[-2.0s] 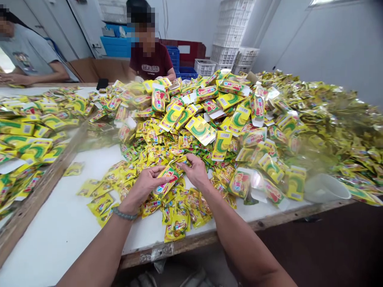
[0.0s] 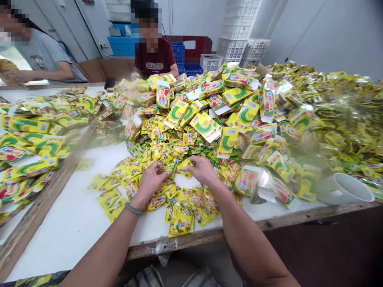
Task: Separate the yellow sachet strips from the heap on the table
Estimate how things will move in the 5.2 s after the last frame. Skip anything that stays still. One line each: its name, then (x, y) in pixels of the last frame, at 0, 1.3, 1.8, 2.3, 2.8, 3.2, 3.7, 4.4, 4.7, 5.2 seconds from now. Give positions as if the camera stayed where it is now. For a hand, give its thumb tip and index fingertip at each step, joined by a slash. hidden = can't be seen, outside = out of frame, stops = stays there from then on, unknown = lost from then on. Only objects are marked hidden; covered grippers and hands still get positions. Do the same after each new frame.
yellow snack carton: (206, 126) (212, 128) (169, 157) (169, 181) (173, 175) (172, 180) (170, 171) (164, 173) hidden hidden
bunch of yellow sachets: (184, 167) (182, 163) (194, 149) (181, 163) (182, 159) hidden hidden hidden hidden hidden
left hand: (174, 172)/(164, 172) (202, 132)/(213, 123) (178, 161)/(172, 158) (179, 181)/(177, 177) (182, 176)/(178, 172) (183, 177)/(179, 172) (180, 176)/(178, 170) unknown
right hand: (180, 168)/(187, 170) (178, 169)/(179, 163) (187, 154)/(186, 153) (180, 166)/(180, 165) (182, 160)/(181, 161) (177, 160)/(183, 168) (173, 168)/(175, 174) (170, 167)/(171, 166) (190, 153)/(188, 155) (187, 172)/(187, 162)

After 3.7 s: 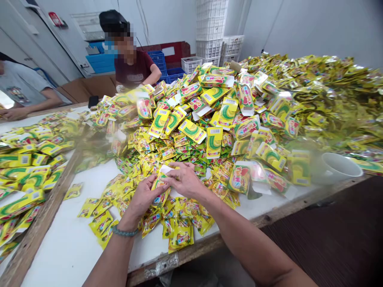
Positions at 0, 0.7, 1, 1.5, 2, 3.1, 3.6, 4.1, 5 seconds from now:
yellow snack carton: (160, 183) (153, 187) hidden hidden hidden hidden hidden hidden hidden
yellow snack carton: (214, 142) (214, 142) (214, 142) (214, 142) (214, 142) (214, 142) (214, 142) (214, 142) (154, 172)
bunch of yellow sachets: hidden hidden hidden hidden (172, 171) (165, 179) (167, 174) (174, 167) (173, 168)
right hand: (163, 179)/(166, 185) (159, 180)/(159, 178) (177, 161)/(175, 163) (180, 180)/(178, 169) (171, 174)/(176, 174) (164, 177)/(168, 173) (168, 167)/(178, 169) (174, 163)/(180, 164) (173, 169)/(173, 167)

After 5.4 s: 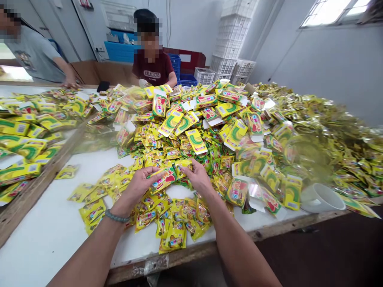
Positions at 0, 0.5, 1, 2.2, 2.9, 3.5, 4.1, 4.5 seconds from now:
yellow snack carton: (196, 141) (196, 141) (196, 141) (196, 141) (196, 141) (165, 167) (143, 170) (155, 179)
bunch of green and yellow sachets: hidden hidden hidden hidden hidden hidden (165, 175) (175, 169)
right hand: (180, 166)/(181, 164) (181, 166)/(181, 164) (178, 166)/(181, 164) (174, 172)/(175, 174) (178, 164)/(177, 165) (182, 162)/(179, 162) (165, 180)/(166, 176) (170, 170)/(174, 176)

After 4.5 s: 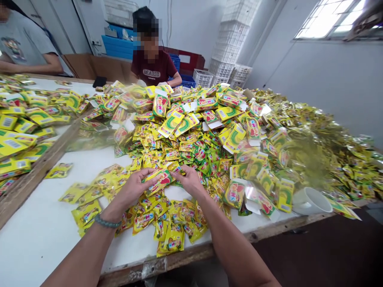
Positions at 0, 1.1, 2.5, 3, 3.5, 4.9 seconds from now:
left hand: (161, 177)/(162, 172) (158, 177)/(157, 171) (169, 180)/(168, 175) unknown
right hand: (170, 171)/(174, 177) (183, 165)/(184, 164) (168, 175)/(168, 169) (207, 158)/(221, 150) (176, 172)/(174, 164) (178, 167)/(180, 165)

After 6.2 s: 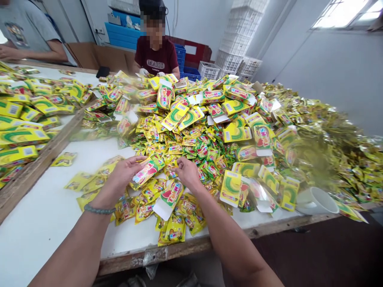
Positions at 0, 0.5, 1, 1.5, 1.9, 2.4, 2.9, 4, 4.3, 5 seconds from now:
yellow snack carton: (147, 171) (153, 182) (154, 184) (159, 178) (157, 181) (157, 183) (47, 168) stops
yellow snack carton: (169, 199) (169, 199) (169, 199) (169, 199) (169, 199) (169, 199) (169, 199) (169, 199) (169, 199) (150, 164)
bunch of green and yellow sachets: hidden hidden hidden hidden hidden hidden hidden (169, 170) (169, 166) (188, 155)
left hand: (150, 165)/(149, 159) (160, 172)/(161, 165) (164, 174)/(164, 170) (168, 172)/(165, 165) (166, 172)/(166, 168) (167, 170)/(165, 165) (132, 149)/(122, 138) (170, 163)/(166, 167) (172, 167)/(163, 165) (157, 157)/(148, 144)
right hand: (171, 167)/(175, 166) (177, 160)/(174, 163) (170, 167)/(171, 159) (170, 164)/(176, 165) (168, 169)/(167, 169) (160, 172)/(162, 159) (187, 150)/(185, 140) (170, 165)/(171, 165) (169, 165)/(173, 159) (182, 156)/(185, 150)

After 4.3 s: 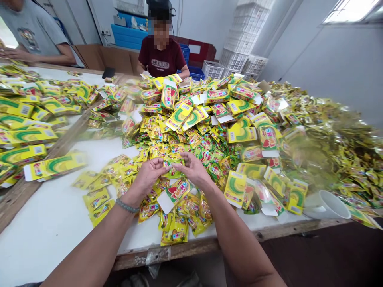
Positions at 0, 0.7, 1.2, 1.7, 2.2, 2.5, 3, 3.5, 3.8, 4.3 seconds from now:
yellow snack carton: (174, 195) (155, 164) (164, 171) (157, 163) (167, 163) (166, 170) (171, 168) (168, 169) (166, 168) (166, 166)
bunch of green and yellow sachets: (172, 166) (191, 156) (186, 162) (182, 165) (192, 160) (187, 165) (195, 155) (187, 159) (184, 159) (188, 156)
left hand: (176, 168)/(166, 165) (161, 158)/(151, 144) (164, 165)/(159, 154) (151, 154)/(149, 147) (159, 158)/(160, 148) (168, 168)/(166, 160) (174, 165)/(170, 159) (173, 164)/(169, 159) (171, 163)/(167, 158) (169, 162)/(166, 157)
right hand: (172, 165)/(176, 159) (185, 157)/(188, 150) (179, 162)/(182, 157) (180, 163)/(182, 157) (187, 160)/(189, 155) (184, 164)/(185, 160) (186, 155)/(188, 151) (182, 158)/(186, 159) (183, 156)/(190, 158) (190, 153)/(197, 156)

